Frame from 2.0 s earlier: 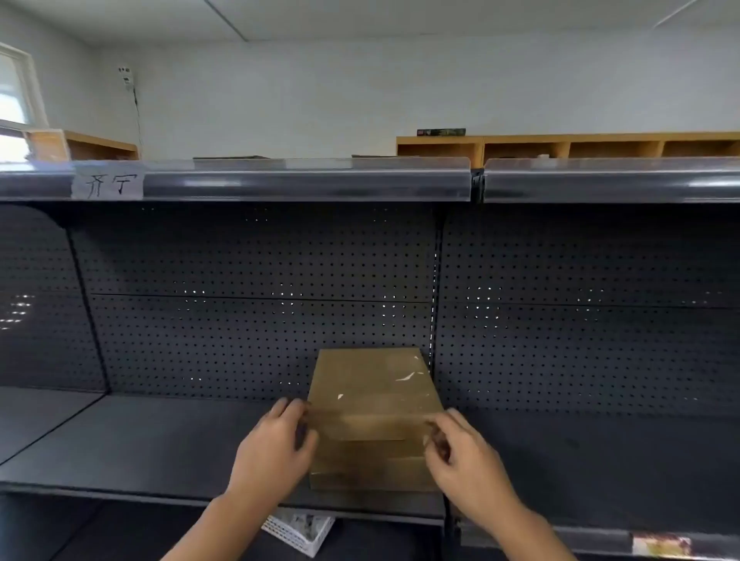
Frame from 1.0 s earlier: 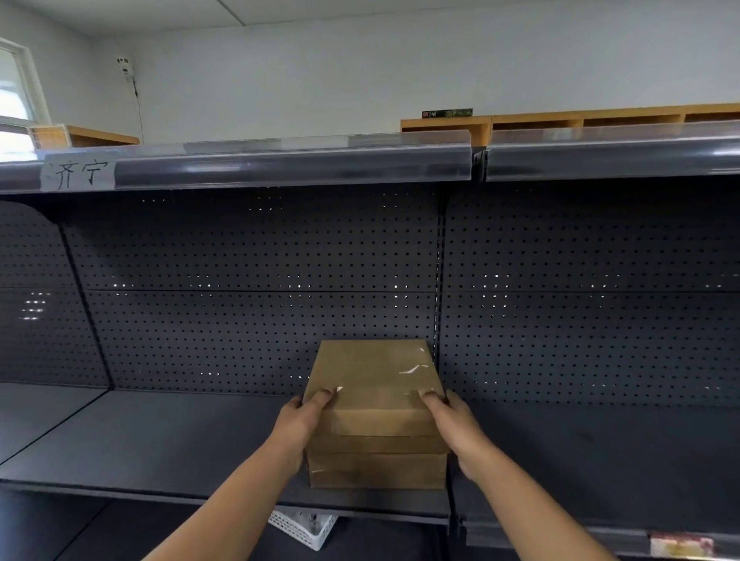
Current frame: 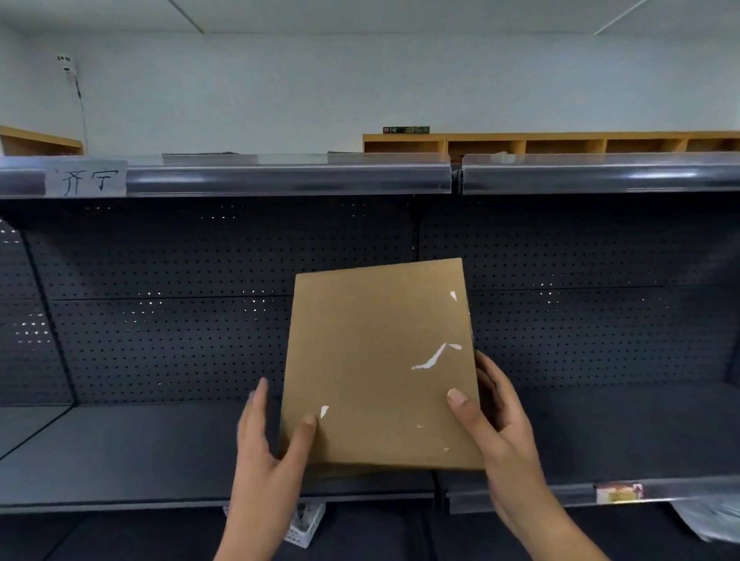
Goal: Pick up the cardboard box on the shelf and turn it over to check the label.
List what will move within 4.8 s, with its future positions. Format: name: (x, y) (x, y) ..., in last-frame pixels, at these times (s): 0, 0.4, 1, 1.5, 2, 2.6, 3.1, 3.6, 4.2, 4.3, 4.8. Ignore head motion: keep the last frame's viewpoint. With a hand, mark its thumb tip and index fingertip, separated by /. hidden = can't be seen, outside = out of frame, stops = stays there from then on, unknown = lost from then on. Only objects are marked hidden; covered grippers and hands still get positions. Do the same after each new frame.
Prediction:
cardboard box labeled 汶上: (382, 368) (370, 349) (377, 349) (374, 332) (381, 341) (398, 384) (414, 341) (401, 328) (398, 340) (400, 340) (407, 330)
left hand: (315, 419)/(279, 377) (433, 420)/(330, 341) (419, 409)/(320, 319) (292, 386)/(285, 325) (312, 370)/(300, 338) (295, 306)/(271, 277) (339, 321)/(339, 305) (333, 350)/(311, 336) (299, 317)/(268, 270) (309, 336)/(285, 281) (325, 339)/(318, 313)
right hand: (453, 397)/(470, 352) (429, 406)/(432, 368) (404, 441)/(401, 395) (455, 347)/(475, 314) (465, 369)/(476, 330) (490, 376)/(484, 337) (493, 277)/(485, 260) (491, 369)/(489, 346) (499, 307)/(487, 276) (492, 293)/(478, 258) (487, 259)/(505, 224)

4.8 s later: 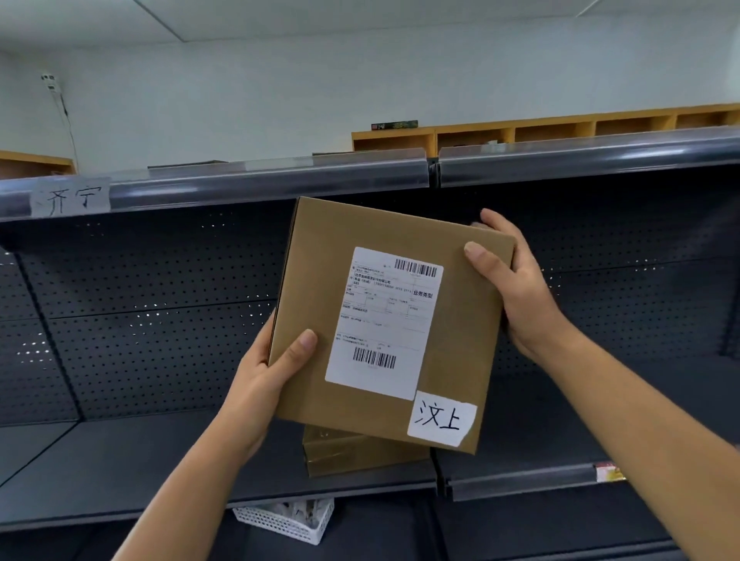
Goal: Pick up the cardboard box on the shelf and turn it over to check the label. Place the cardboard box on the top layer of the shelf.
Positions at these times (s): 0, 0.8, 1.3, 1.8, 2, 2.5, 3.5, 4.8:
cardboard box labeled 汶上: (391, 324) (384, 330) (376, 299) (374, 312) (380, 312) (376, 332) (378, 358) outside
left hand: (311, 337)/(306, 313) (300, 376)/(283, 333) (243, 379)/(262, 338) (232, 386)/(250, 341) (250, 379)/(268, 339) (287, 376)/(273, 335) (296, 400)/(275, 358) outside/(675, 147)
right hand: (465, 249)/(483, 213) (494, 344)/(485, 322) (547, 332)/(527, 300) (548, 345)/(525, 308) (539, 339)/(520, 308) (488, 343)/(478, 312) (473, 361)/(469, 322) outside

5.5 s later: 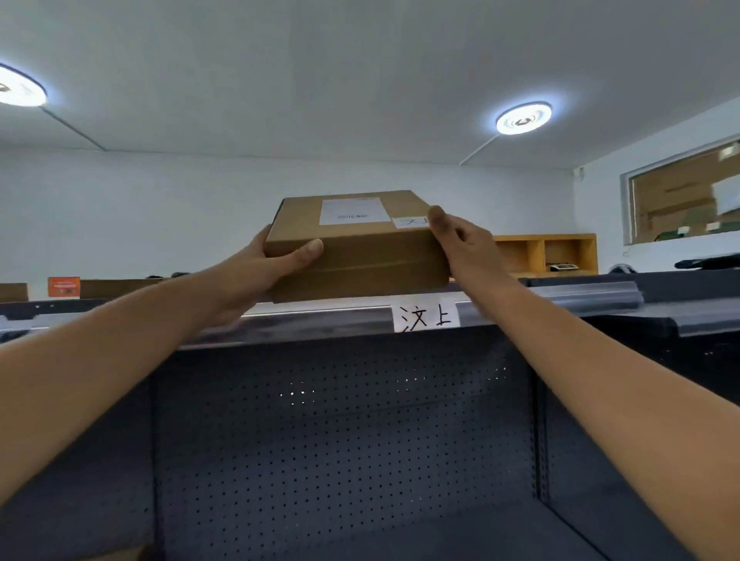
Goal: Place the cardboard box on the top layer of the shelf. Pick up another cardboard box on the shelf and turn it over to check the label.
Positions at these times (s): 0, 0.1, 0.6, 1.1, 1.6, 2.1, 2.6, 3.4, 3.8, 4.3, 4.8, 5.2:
cardboard box labeled 汶上: (358, 245) (361, 251) (373, 277) (374, 280) (380, 268) stops
cardboard box labeled 济宁: (121, 555) (121, 555) (121, 555) (121, 555) (121, 555) (121, 555) (121, 555) outside outside outside outside outside
left hand: (322, 249)/(308, 227) (332, 242)/(317, 236) (343, 261)/(328, 281) (339, 267)/(317, 279) (264, 265)/(269, 263) (74, 453)/(95, 427) outside outside outside outside outside outside
right hand: (431, 208)/(420, 237) (430, 206)/(426, 249) (417, 236)/(420, 262) (413, 245)/(434, 268) (420, 269)/(417, 261) (284, 422)/(282, 405) outside/(100, 558) outside outside outside outside outside

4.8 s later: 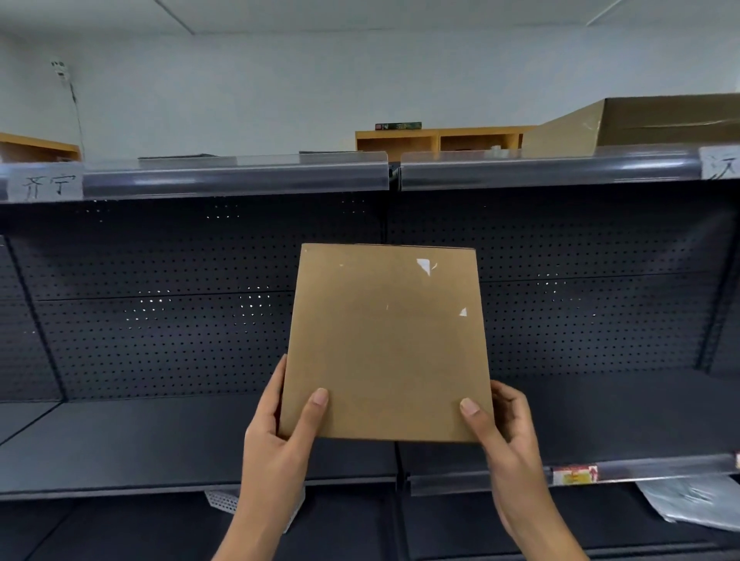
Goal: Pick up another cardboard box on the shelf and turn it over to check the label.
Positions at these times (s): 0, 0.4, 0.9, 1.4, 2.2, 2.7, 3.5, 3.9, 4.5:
cardboard box labeled 济宁: (387, 344) (388, 338) (382, 325) (407, 323) (374, 324) (371, 305) (413, 325) (419, 303) (397, 307)
left hand: (322, 396)/(292, 355) (324, 392)/(295, 351) (319, 375)/(295, 340) (447, 367)/(391, 313) (350, 355)/(325, 334) (275, 337)/(297, 332) (355, 273)/(348, 277) (352, 287)/(349, 277) (355, 327)/(326, 310)
right hand: (467, 406)/(475, 383) (461, 385)/(479, 354) (449, 374)/(472, 338) (404, 398)/(467, 336) (446, 371)/(460, 331) (451, 377)/(472, 328) (506, 268)/(502, 246) (505, 238)/(517, 204) (475, 340)/(487, 316)

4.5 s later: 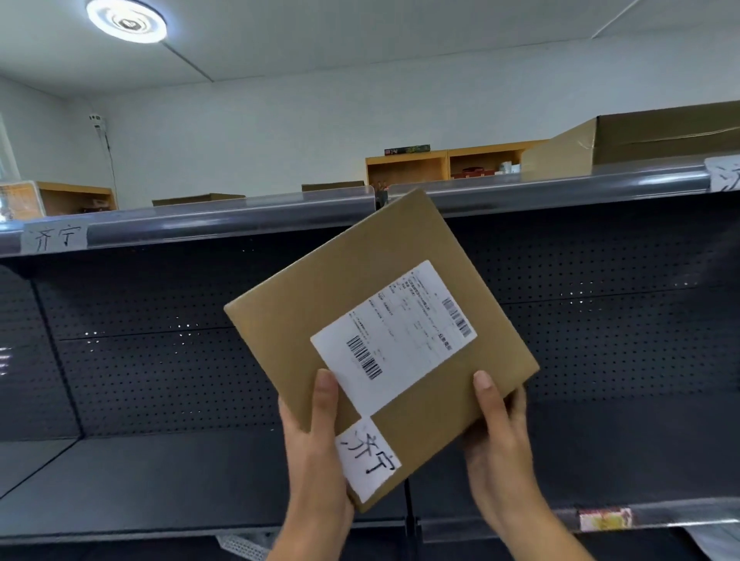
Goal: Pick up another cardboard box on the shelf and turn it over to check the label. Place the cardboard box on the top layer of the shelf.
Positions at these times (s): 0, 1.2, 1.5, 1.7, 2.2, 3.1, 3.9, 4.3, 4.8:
cardboard box labeled 济宁: (384, 345) (377, 295) (382, 299) (382, 303) (304, 353) (84, 398) outside (74, 183) (116, 196)
left hand: (334, 370)/(311, 349) (288, 336)/(280, 300) (294, 343)/(288, 306) (292, 345)/(286, 307) (169, 389)/(196, 367) outside outside (2, 153)/(6, 165) (59, 169)/(59, 183)
right hand: (465, 379)/(483, 349) (504, 305)/(494, 282) (508, 305)/(498, 282) (508, 310)/(497, 285) (425, 359)/(418, 318) (200, 391)/(204, 360) outside/(29, 117) (112, 132)/(145, 160) (136, 140)/(191, 169)

